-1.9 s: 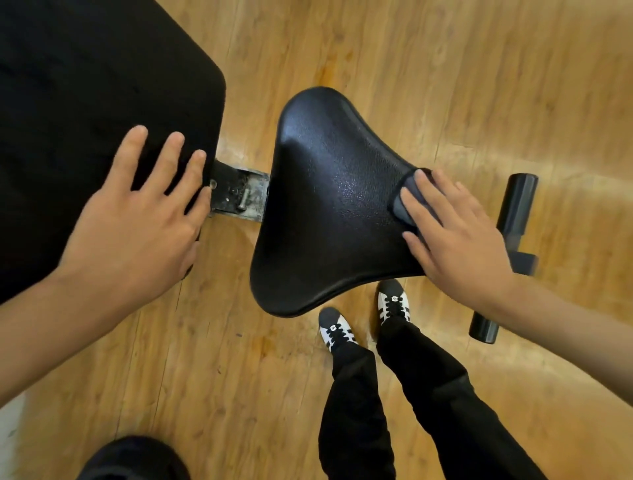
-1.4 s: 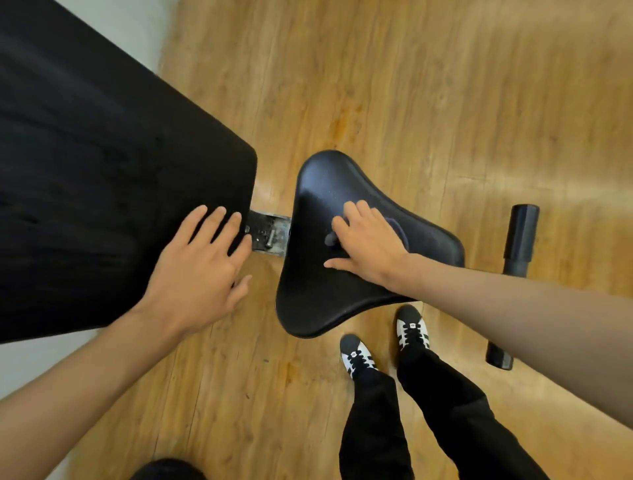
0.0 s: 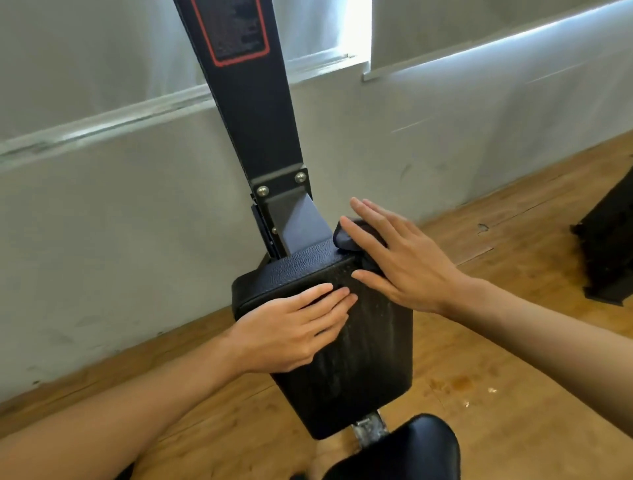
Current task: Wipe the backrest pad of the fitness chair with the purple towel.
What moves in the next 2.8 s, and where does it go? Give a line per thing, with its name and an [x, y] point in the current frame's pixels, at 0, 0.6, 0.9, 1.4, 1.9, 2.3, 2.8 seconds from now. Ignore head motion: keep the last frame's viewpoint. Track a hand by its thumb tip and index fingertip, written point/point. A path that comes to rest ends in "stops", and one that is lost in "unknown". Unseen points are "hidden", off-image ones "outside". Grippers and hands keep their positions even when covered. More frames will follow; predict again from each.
dark purple towel: [356, 238] [358, 230] [354, 234] [326, 236] [297, 243] [313, 242] [294, 248]
left hand: [321, 334]/[343, 295] [316, 315]/[338, 292] [316, 320]/[340, 291] [320, 329]/[343, 287] [316, 332]/[339, 286] [316, 322]/[345, 291] [312, 320]/[344, 291]
right hand: [352, 265]/[346, 213] [352, 257]/[350, 217] [353, 247]/[341, 227] [338, 251]/[312, 224] [308, 268]/[277, 249] [320, 262]/[290, 249] [302, 278]/[279, 267]

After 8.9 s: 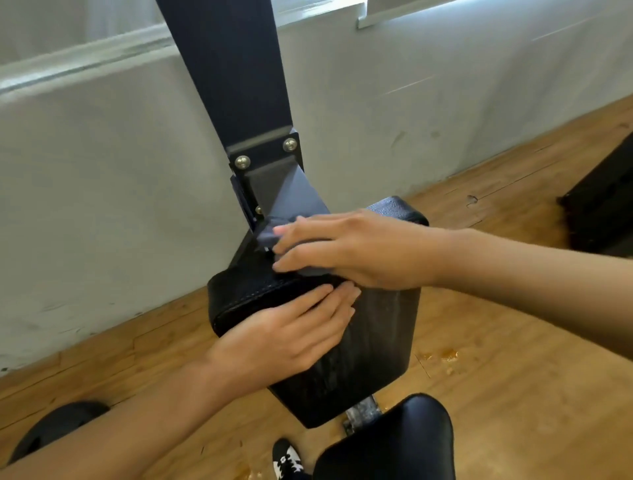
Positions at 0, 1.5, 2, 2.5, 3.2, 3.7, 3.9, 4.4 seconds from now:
dark purple towel: [295, 243] [256, 268] [408, 205] [442, 251] [426, 208] [431, 233] [432, 220] [415, 214]
left hand: [309, 325]/[351, 299] [297, 317]/[344, 292] [318, 325]/[345, 294] [391, 263]/[383, 196] [405, 238]/[387, 190] [401, 236]/[388, 190] [397, 237]/[383, 196] [400, 237]/[386, 190]
right hand: [308, 267]/[275, 259] [278, 285]/[249, 275] [404, 217]/[391, 193] [464, 235]/[439, 217] [430, 202]/[419, 179] [428, 245]/[428, 219] [424, 228]/[427, 201] [426, 222]/[415, 203]

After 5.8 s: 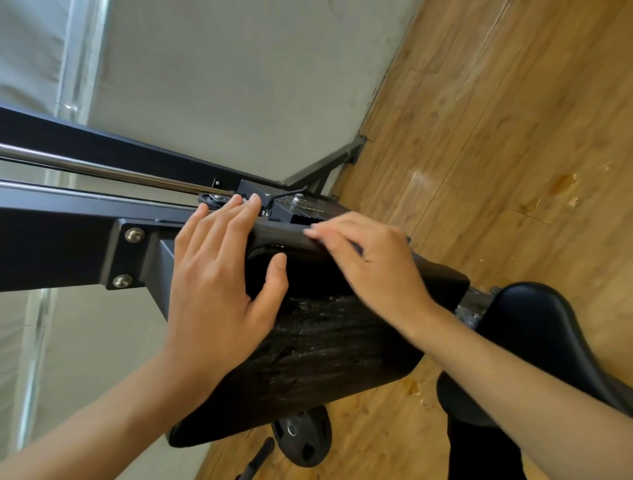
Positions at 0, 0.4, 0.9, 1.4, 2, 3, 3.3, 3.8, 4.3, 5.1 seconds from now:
dark purple towel: [354, 246] [336, 241] [352, 243] [333, 235] [351, 244] [377, 244] [392, 249] [409, 254] [395, 249] [424, 255]
left hand: [277, 249]/[254, 201] [279, 248]/[257, 204] [280, 247]/[257, 203] [286, 251]/[263, 214] [286, 250]/[260, 211] [285, 254]/[264, 218] [286, 253]/[280, 222] [287, 256]/[281, 229] [289, 256]/[278, 231] [299, 266]/[299, 232]
right hand: [323, 228]/[309, 228] [303, 225]/[288, 223] [325, 229]/[308, 227] [304, 225]/[292, 220] [344, 237]/[322, 230] [370, 234]/[350, 236] [387, 242]/[366, 242] [401, 249]/[380, 247] [388, 245]/[366, 244] [418, 252]/[401, 247]

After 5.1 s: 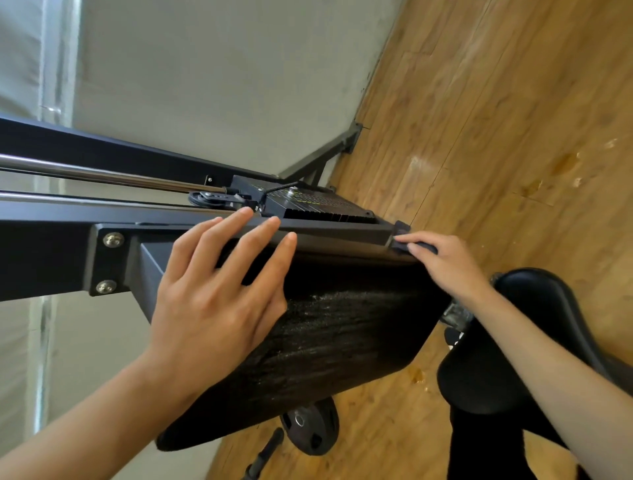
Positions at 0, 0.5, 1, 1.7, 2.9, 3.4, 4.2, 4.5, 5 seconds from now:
dark purple towel: [415, 246] [449, 250] [429, 246] [444, 249] [452, 252] [441, 249] [430, 246] [424, 250] [414, 245]
right hand: [409, 243]/[392, 239] [447, 254]/[429, 249] [418, 241]/[409, 239] [437, 252]/[424, 249] [447, 248]/[430, 249] [437, 247]/[420, 245] [427, 246]/[410, 241] [416, 246]/[394, 243] [412, 247]/[392, 233]

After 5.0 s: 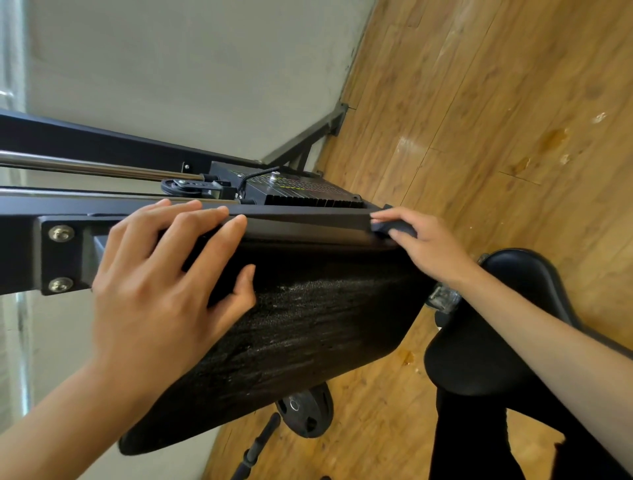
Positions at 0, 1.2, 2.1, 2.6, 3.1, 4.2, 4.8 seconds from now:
dark purple towel: [395, 229] [409, 233] [348, 239] [186, 219] [237, 218] [329, 231] [115, 229]
left hand: [239, 253]/[225, 216] [239, 251]/[220, 215] [234, 260]/[181, 184] [177, 267]/[115, 195] [204, 268]/[136, 201] [210, 273]/[146, 211] [155, 334]/[95, 259]
right hand: [393, 231]/[371, 217] [403, 230]/[387, 229] [339, 229]/[312, 216] [180, 212]/[142, 189] [238, 211]/[203, 197] [314, 219]/[292, 203] [113, 234]/[82, 221]

